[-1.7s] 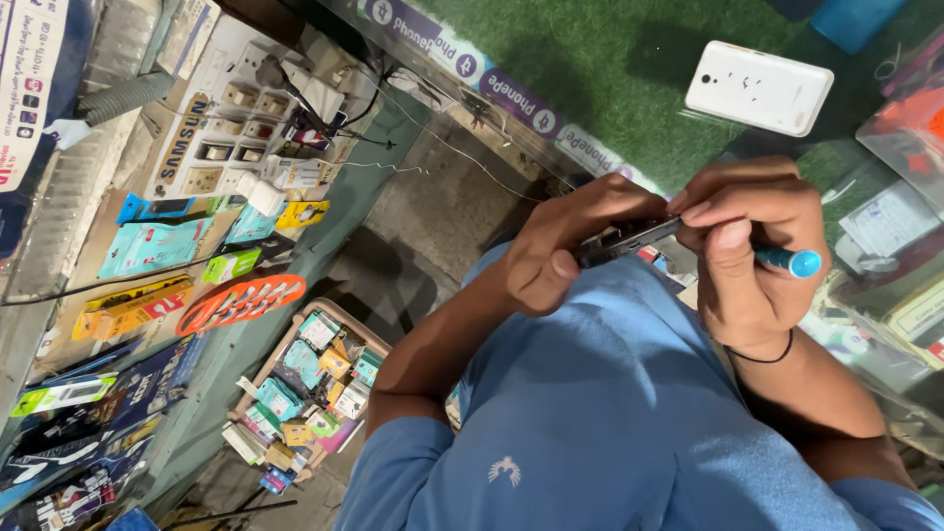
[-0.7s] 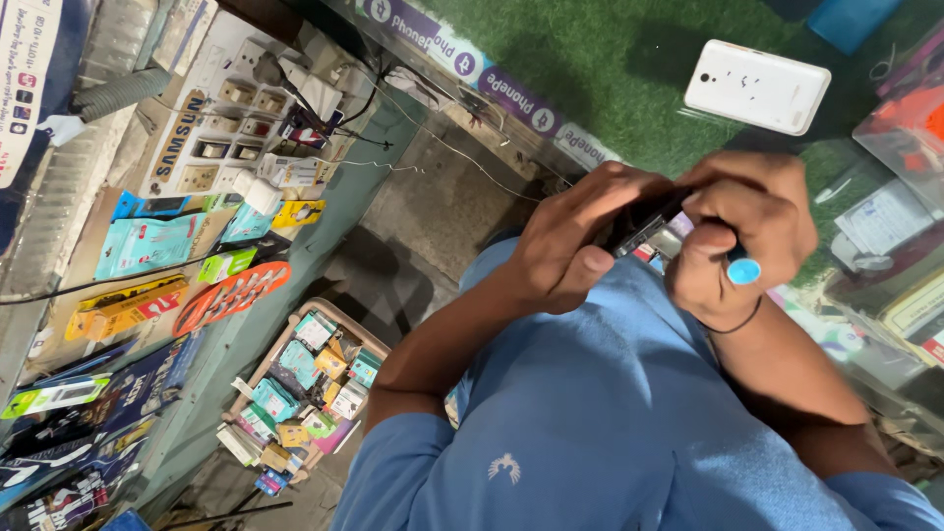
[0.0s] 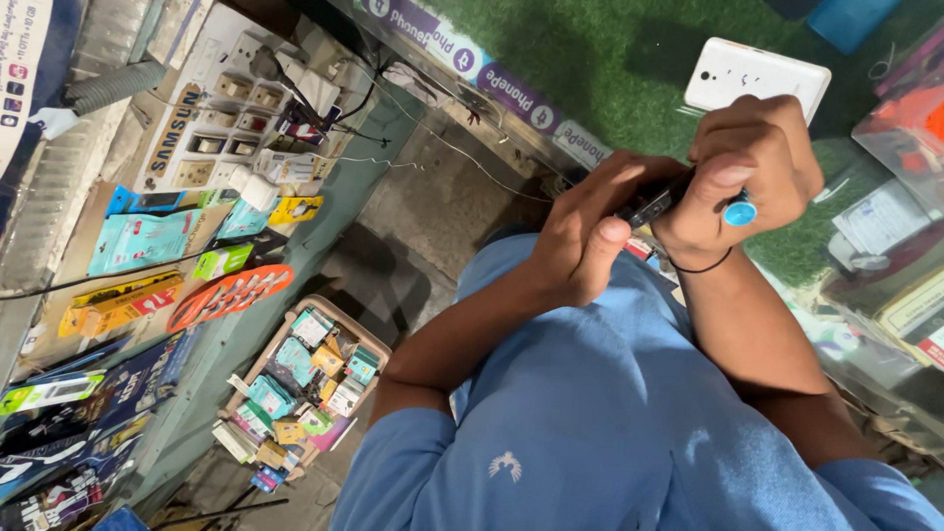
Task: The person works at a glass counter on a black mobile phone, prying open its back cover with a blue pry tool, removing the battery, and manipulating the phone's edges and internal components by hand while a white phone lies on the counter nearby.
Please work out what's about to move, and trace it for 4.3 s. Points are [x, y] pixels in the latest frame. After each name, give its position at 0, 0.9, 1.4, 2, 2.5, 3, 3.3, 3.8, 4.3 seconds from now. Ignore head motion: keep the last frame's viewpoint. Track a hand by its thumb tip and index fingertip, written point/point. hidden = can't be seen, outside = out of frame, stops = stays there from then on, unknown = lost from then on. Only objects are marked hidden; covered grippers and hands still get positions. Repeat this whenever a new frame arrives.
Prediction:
black mobile phone: [653, 202] [623, 170] [633, 159] [652, 176] [662, 186] [667, 175] [679, 181] [686, 172] [683, 189]
blue screwdriver-like pry tool: [737, 207] [697, 164] [743, 160] [739, 200] [753, 188] [761, 199] [785, 208] [757, 255] [773, 227]
left hand: [621, 215]/[670, 165] [594, 171]/[641, 138] [601, 171]/[644, 130] [628, 201]/[658, 144] [636, 199]/[667, 154] [643, 191]/[673, 143] [657, 201]/[681, 143] [657, 207]/[678, 142] [672, 210]/[689, 149]
right hand: [728, 154]/[705, 145] [676, 99]/[683, 113] [701, 93]/[682, 118] [706, 132]/[693, 144] [741, 111]/[698, 143] [760, 125]/[713, 149] [787, 146]/[729, 151] [760, 197]/[722, 176] [748, 145]/[723, 174]

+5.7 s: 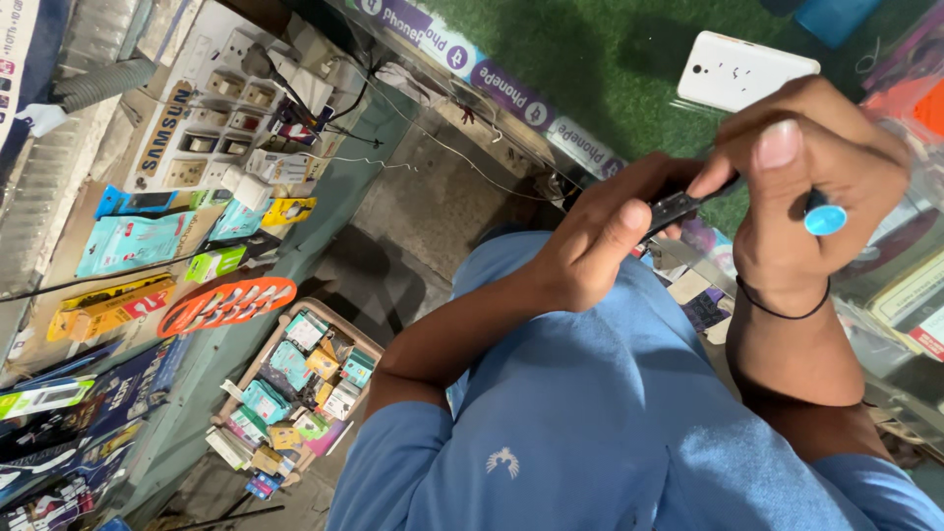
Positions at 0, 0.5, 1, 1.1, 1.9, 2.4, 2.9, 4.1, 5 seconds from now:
black mobile phone: [676, 207] [688, 206] [697, 221] [697, 223] [702, 218] [709, 215] [706, 223] [697, 237] [711, 225]
blue screwdriver-like pry tool: [819, 211] [823, 259] [797, 279] [799, 278] [838, 289] [812, 312] [829, 314] [823, 301] [803, 332]
left hand: [634, 202]/[697, 182] [666, 233]/[691, 172] [687, 248]/[701, 180] [686, 249]/[702, 180] [687, 250]/[706, 180] [689, 245]/[707, 179] [677, 262]/[703, 185] [700, 275]/[707, 187] [676, 265]/[707, 187]
right hand: [777, 124]/[713, 174] [788, 184]/[713, 205] [796, 186]/[738, 215] [790, 185]/[739, 214] [853, 210]/[742, 230] [829, 236]/[750, 242] [860, 249]/[742, 240] [796, 224]/[736, 231] [822, 284]/[726, 258]

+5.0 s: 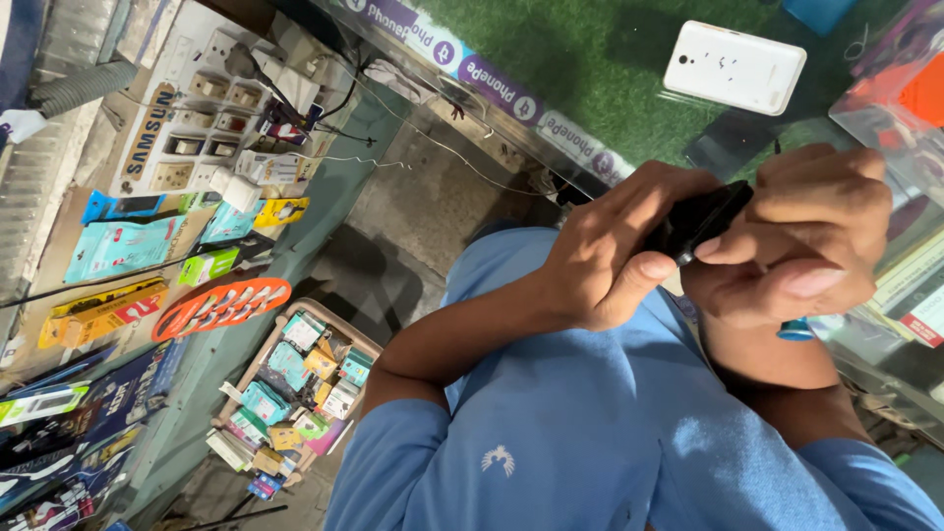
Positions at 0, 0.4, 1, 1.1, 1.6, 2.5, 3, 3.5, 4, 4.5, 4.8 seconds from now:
black mobile phone: [704, 220] [707, 219] [636, 218] [628, 226] [610, 230] [600, 212] [584, 207] [550, 178] [592, 137] [570, 117] [559, 96]
blue screwdriver-like pry tool: [794, 323] [778, 320] [841, 192] [826, 191] [791, 170] [730, 145] [702, 147] [713, 193] [669, 235] [637, 198] [623, 155]
left hand: [670, 260]/[700, 182] [679, 245]/[705, 177] [554, 159]/[691, 202] [552, 154]/[686, 224] [557, 132]/[653, 250] [551, 117]/[660, 159] [532, 111]/[641, 153] [460, 123]/[583, 148] [571, 155]/[518, 54] [553, 114]/[530, 37] [552, 108]/[535, 31]
right hand: [811, 277]/[719, 252] [789, 243]/[721, 240] [757, 160]/[750, 165] [721, 176]/[722, 174] [683, 195]/[676, 170] [653, 201]/[660, 132] [635, 209]/[643, 118] [620, 213]/[648, 162] [619, 157]/[639, 156] [587, 161]/[611, 124] [568, 156]/[575, 72]

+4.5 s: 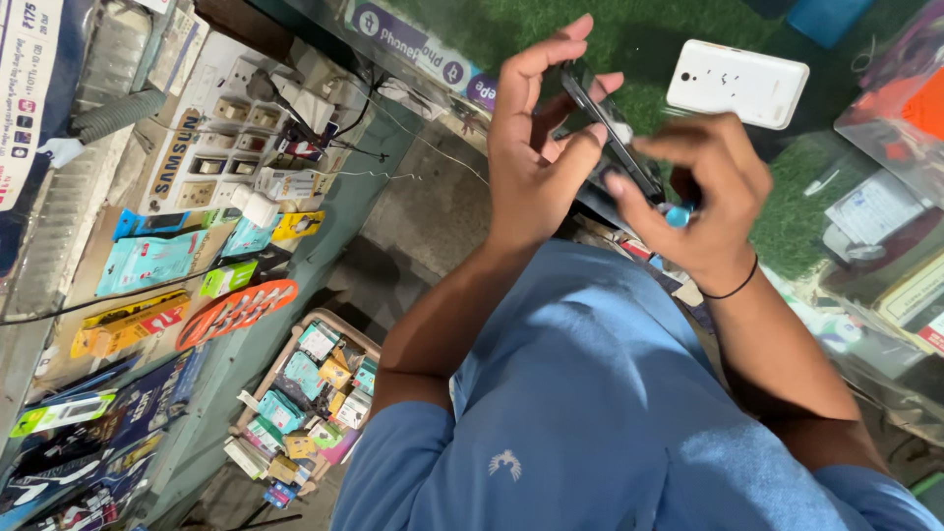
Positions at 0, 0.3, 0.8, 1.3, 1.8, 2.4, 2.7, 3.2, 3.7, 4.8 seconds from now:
black mobile phone: [611, 136] [600, 116] [593, 108] [586, 112] [581, 113] [581, 100] [578, 92] [582, 89] [589, 93] [576, 90]
blue screwdriver-like pry tool: [679, 214] [663, 172] [649, 157] [641, 159] [644, 152] [644, 131] stops
left hand: [594, 134]/[574, 62] [593, 128]/[579, 55] [579, 103]/[577, 53] [570, 89]/[573, 54] [567, 81]/[565, 38] [570, 83]/[566, 33] [577, 93]/[573, 35] [590, 99]/[585, 44] [599, 105]/[595, 39] [586, 98]/[579, 43]
right hand: [626, 178]/[652, 143] [607, 173]/[614, 92] [595, 172]/[597, 90] [583, 170]/[591, 88] [584, 168]/[589, 88] [581, 153]/[587, 74] [588, 152]/[591, 76] [593, 150]/[597, 78] [598, 151]/[600, 80] [585, 155]/[599, 82]

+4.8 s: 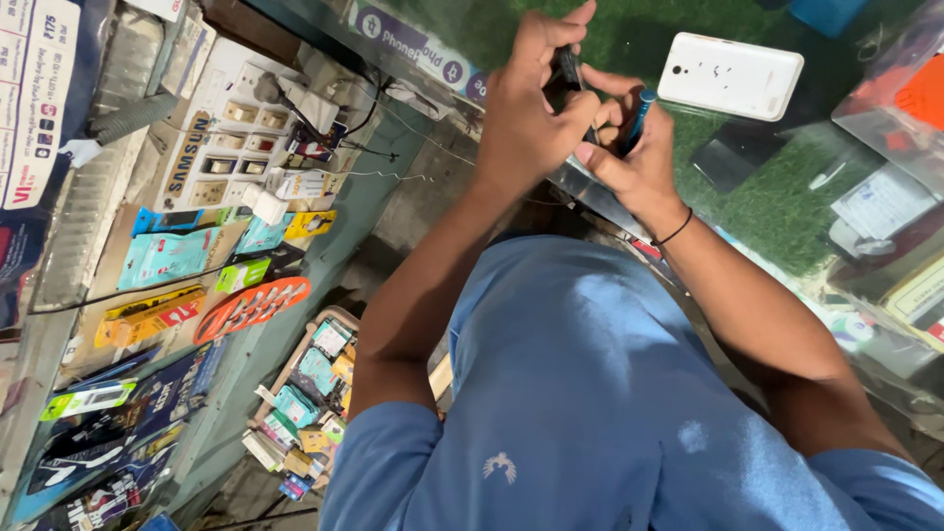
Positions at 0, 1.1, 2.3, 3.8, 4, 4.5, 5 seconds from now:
black mobile phone: [568, 83] [593, 114] [600, 130] [612, 142] [614, 138] stops
blue screwdriver-like pry tool: [637, 119] [641, 100] [663, 129] [678, 176] stops
left hand: [577, 90]/[567, 36] [561, 83]/[574, 15] [573, 107]/[563, 30] [624, 168]/[588, 77] [623, 175]/[587, 90] [622, 183]/[587, 97] [622, 174]/[594, 99]
right hand: [579, 147]/[592, 75] [661, 121]/[578, 124] [691, 176]/[583, 127] [632, 198]/[622, 122] [632, 196]/[626, 118] [629, 200]/[630, 114] [629, 203]/[636, 122]

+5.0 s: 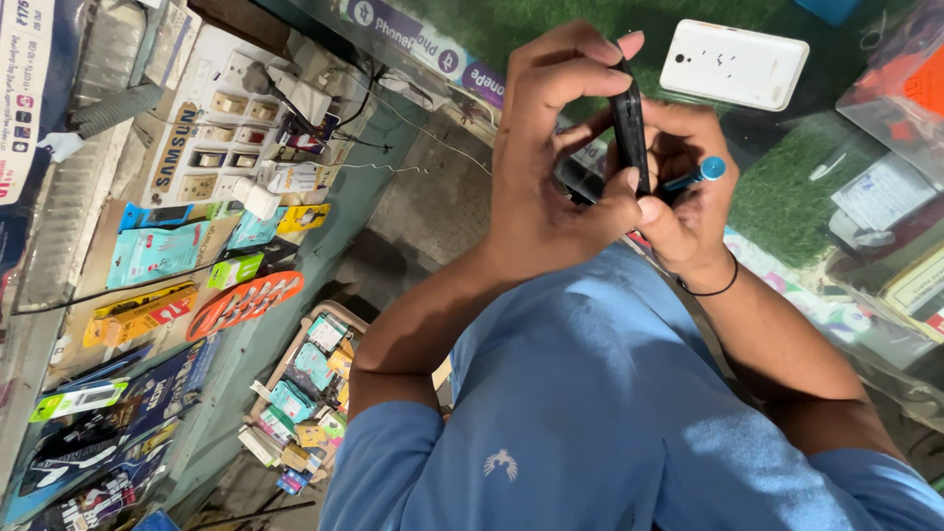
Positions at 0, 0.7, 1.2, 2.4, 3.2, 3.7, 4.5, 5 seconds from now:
black mobile phone: [630, 130] [620, 123] [609, 120] [609, 157] hidden hidden [668, 202] [658, 200]
blue screwdriver-like pry tool: [689, 178] [679, 185] [663, 179] [696, 193] [706, 190] [702, 176] [699, 150] [685, 156]
left hand: [633, 171]/[608, 94] [629, 163]/[616, 86] [622, 145]/[606, 88] [586, 185]/[601, 188] [611, 197]/[618, 188] [618, 186]/[623, 179] [622, 177]/[642, 144] [616, 166]/[635, 146]
right hand: [638, 201]/[643, 117] [616, 161]/[644, 102] [600, 164]/[638, 104] [636, 215]/[620, 155] [637, 218]/[644, 162] [640, 214]/[650, 159] [675, 162]/[642, 166] [672, 171]/[632, 180]

